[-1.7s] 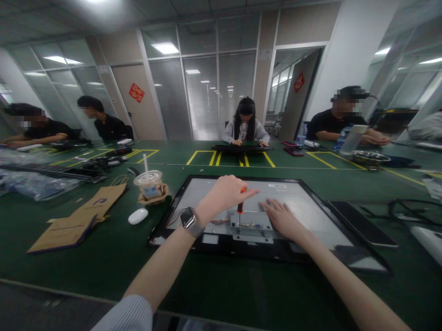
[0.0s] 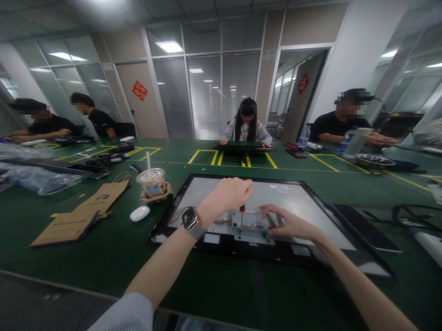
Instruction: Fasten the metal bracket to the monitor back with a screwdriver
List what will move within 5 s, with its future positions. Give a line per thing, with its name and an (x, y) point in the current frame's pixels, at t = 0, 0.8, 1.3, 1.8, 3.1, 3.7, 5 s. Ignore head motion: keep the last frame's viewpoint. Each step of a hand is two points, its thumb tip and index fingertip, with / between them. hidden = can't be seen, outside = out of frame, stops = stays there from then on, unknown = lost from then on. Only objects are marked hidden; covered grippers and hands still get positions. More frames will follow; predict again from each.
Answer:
right hand: (268, 232)/(262, 221) (267, 237)/(262, 225) (268, 237)/(264, 233) (269, 233)/(264, 239) (272, 232)/(266, 238) stops

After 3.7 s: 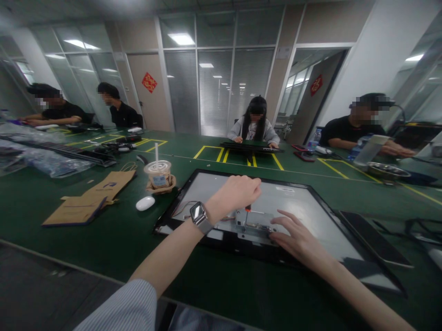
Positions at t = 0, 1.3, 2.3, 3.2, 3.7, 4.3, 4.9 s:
right hand: (275, 236)/(271, 239) (274, 234)/(269, 237) (261, 231)/(257, 233) (278, 231)/(274, 235) (281, 233)/(271, 234) (277, 233)/(269, 235) (275, 236)/(269, 239)

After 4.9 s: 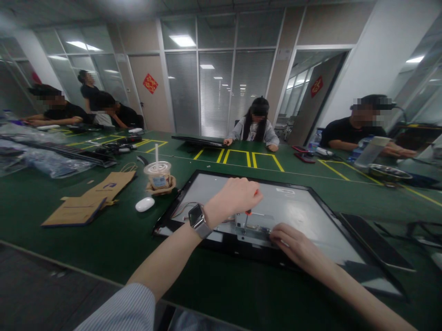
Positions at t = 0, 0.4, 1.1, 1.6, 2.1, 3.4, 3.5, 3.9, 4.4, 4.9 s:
left hand: (257, 192)/(251, 198) (257, 192)/(251, 198) (257, 192)/(251, 199) (257, 193)/(251, 199) (258, 193)/(252, 199) (256, 193)/(263, 195) (258, 193)/(265, 194) (267, 200)/(279, 202) (260, 197)/(274, 199) (261, 195)/(276, 199)
right hand: (275, 239)/(269, 242) (277, 239)/(267, 239) (273, 235)/(269, 240) (273, 238)/(269, 242) (279, 241)/(268, 245) (276, 208)/(273, 199) stops

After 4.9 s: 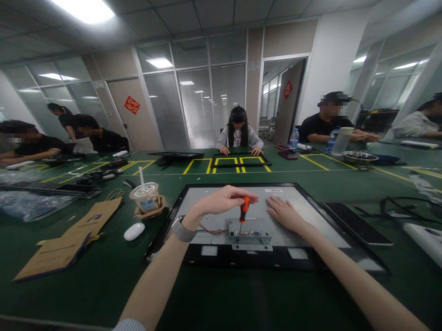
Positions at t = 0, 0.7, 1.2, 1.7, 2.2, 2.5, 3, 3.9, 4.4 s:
left hand: (248, 201)/(262, 202) (239, 194)/(232, 206) (241, 193)/(230, 205) (246, 195)/(235, 206) (248, 198)/(238, 206) (241, 200)/(237, 207) (249, 199)/(237, 209) (248, 199)/(241, 208) (247, 198)/(245, 207)
right hand: (269, 209)/(266, 201) (270, 209)/(266, 201) (270, 209)/(266, 201) (270, 209)/(266, 201) (270, 209)/(266, 201) (270, 209)/(265, 201) (270, 209)/(266, 201) (268, 219)/(262, 207) (274, 239)/(259, 219)

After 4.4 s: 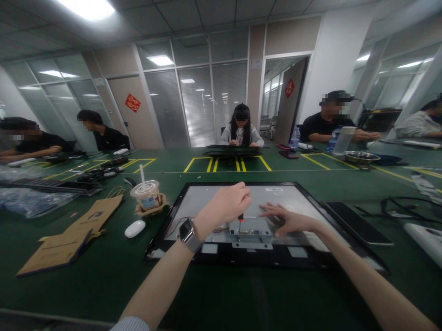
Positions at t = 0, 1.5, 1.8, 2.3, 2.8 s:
left hand: (247, 196)/(245, 205) (256, 202)/(240, 210) (249, 199)/(238, 211) (255, 200)/(240, 212) (254, 208)/(240, 208)
right hand: (274, 237)/(259, 217) (266, 215)/(255, 210) stops

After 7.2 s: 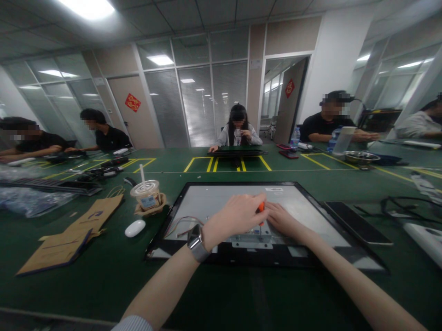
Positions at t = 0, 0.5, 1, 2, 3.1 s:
left hand: (268, 211)/(261, 211) (269, 216)/(267, 218) (266, 206)/(273, 205) (268, 203)/(257, 208) (265, 202)/(255, 206)

